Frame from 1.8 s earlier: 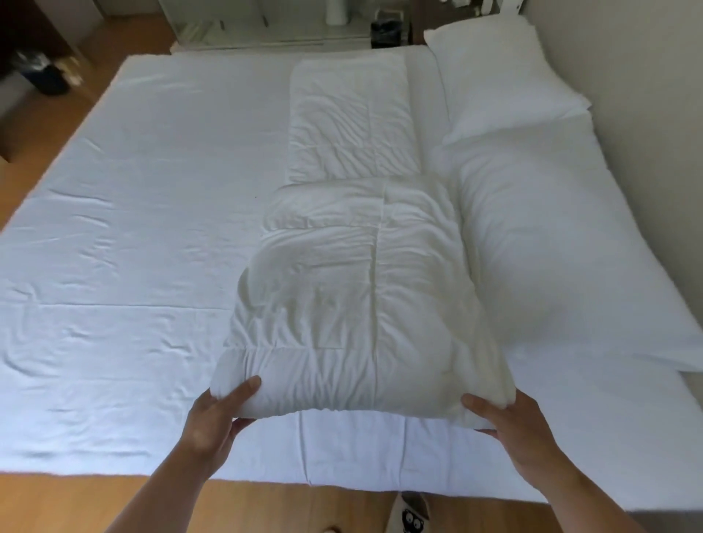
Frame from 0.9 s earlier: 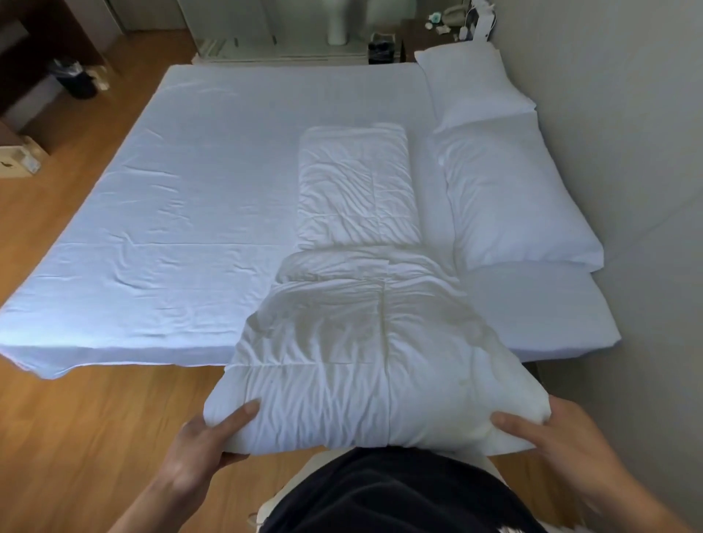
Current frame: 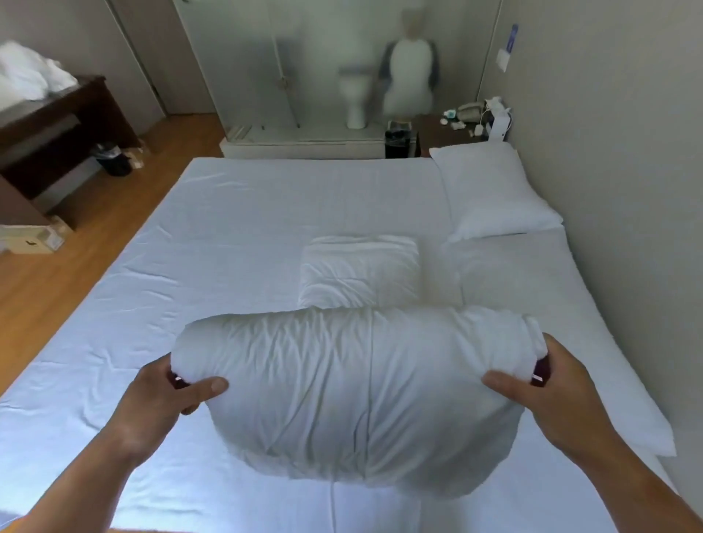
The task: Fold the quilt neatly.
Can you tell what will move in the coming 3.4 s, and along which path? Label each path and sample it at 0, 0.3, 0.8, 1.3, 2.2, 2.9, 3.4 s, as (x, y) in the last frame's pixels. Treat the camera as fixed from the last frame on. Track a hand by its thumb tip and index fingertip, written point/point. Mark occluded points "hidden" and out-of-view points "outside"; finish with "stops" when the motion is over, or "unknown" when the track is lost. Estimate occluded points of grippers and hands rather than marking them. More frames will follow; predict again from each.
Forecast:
white quilt: (362, 374) (368, 278) (372, 349) (372, 349) (379, 302) (367, 309) (367, 309)
left hand: (228, 390)/(188, 390) (280, 233)/(254, 245) (335, 221)/(328, 209) (348, 244)/(344, 230) (344, 241)/(336, 238) (345, 246)/(345, 233) (351, 253)/(346, 242)
right hand: (483, 382)/(502, 343) (447, 226)/(459, 222) (395, 237)/(408, 218) (368, 244)/(375, 231) (395, 230)/(403, 241) (374, 248)/(379, 236) (366, 256)/(373, 242)

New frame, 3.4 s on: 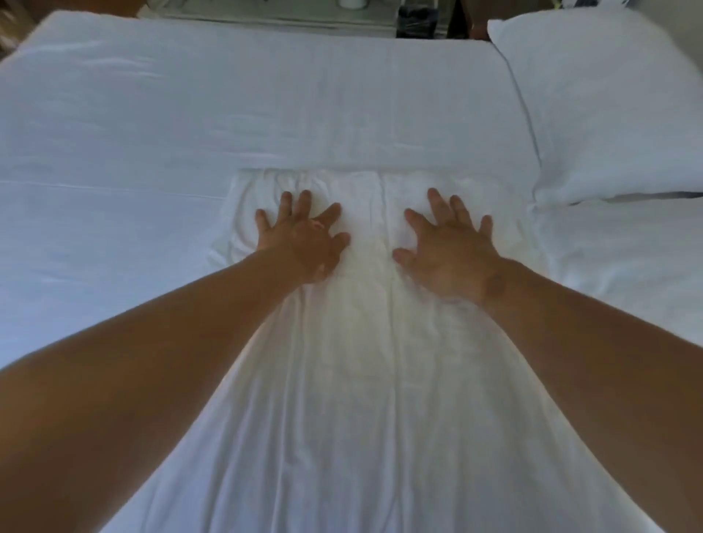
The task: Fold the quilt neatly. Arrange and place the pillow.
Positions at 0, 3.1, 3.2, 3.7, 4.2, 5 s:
white quilt: (373, 363) outside outside outside stops
white pillow: (632, 264) (632, 264) (632, 264) (632, 264) (632, 264) outside
left hand: (347, 233)/(336, 201) outside outside unknown
right hand: (389, 247)/(405, 205) outside outside unknown

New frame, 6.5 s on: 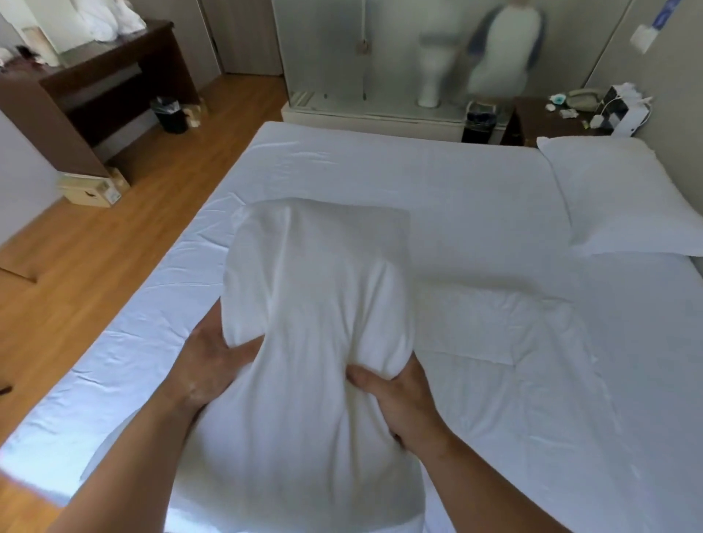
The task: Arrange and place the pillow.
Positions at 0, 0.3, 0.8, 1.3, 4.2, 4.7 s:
white quilt: (522, 401) (522, 401) (522, 401) (522, 401) outside (701, 472)
white pillow: (308, 368) (272, 388) (287, 420) (300, 384) hidden hidden
left hand: (283, 332)/(261, 285) (242, 365)/(232, 329) (246, 443)/(219, 424) (440, 411)/(409, 375) unknown
right hand: (349, 377)/(370, 340) (305, 400)/(321, 371) (316, 480)/(346, 435) (502, 423)/(525, 397) outside outside

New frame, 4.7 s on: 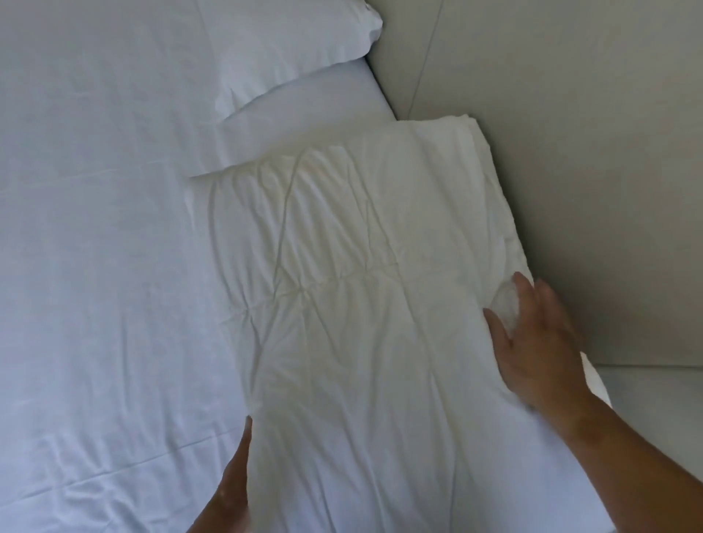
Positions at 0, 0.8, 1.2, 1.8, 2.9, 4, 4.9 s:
white quilt: (390, 341) (384, 320) stops
white pillow: (286, 38) (286, 38) (286, 38) (286, 38) (286, 38) (271, 95) (275, 54)
right hand: (486, 314)/(516, 282) (473, 274)/(495, 234) (388, 176)/(403, 139) (383, 169)/(397, 149) (341, 165)/(345, 174) (351, 120)/(355, 136) outside

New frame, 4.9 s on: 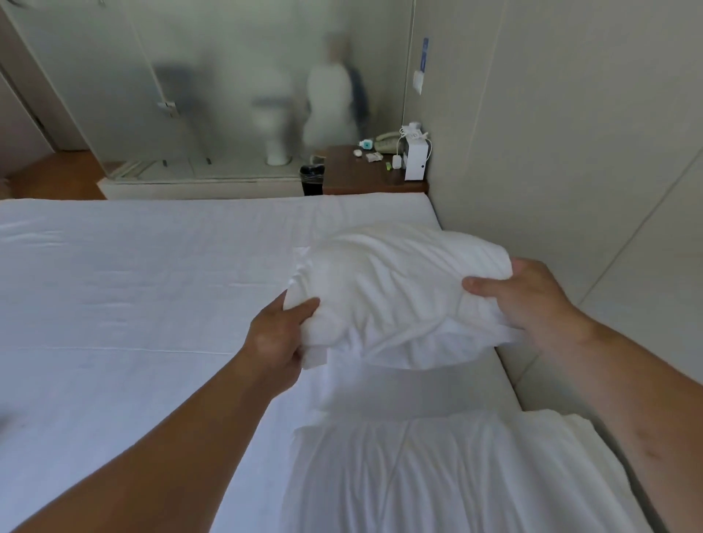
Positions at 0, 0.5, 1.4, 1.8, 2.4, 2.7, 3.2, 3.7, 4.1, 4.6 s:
white pillow: (398, 297) (436, 489) outside outside outside outside outside outside outside outside
left hand: (319, 303)/(323, 288) outside outside outside unknown
right hand: (460, 282)/(474, 271) outside outside outside unknown

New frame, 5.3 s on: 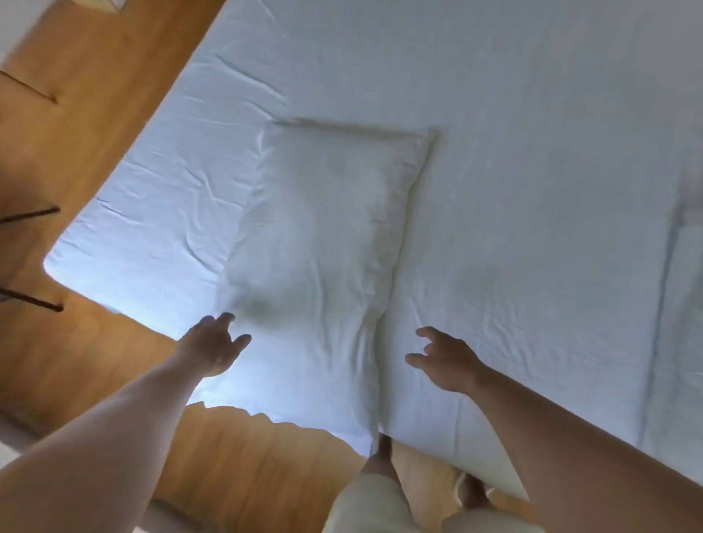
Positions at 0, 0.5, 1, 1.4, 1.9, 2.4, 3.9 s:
white pillow: (313, 280) (319, 280) (342, 287) (488, 329) outside outside outside
left hand: (246, 333)/(228, 316) (268, 267)/(243, 247) (315, 273)/(310, 256) (516, 344)/(499, 301) unknown
right hand: (407, 358)/(418, 337) (345, 280)/(380, 273) (367, 283)/(383, 265) (605, 369)/(626, 319) unknown

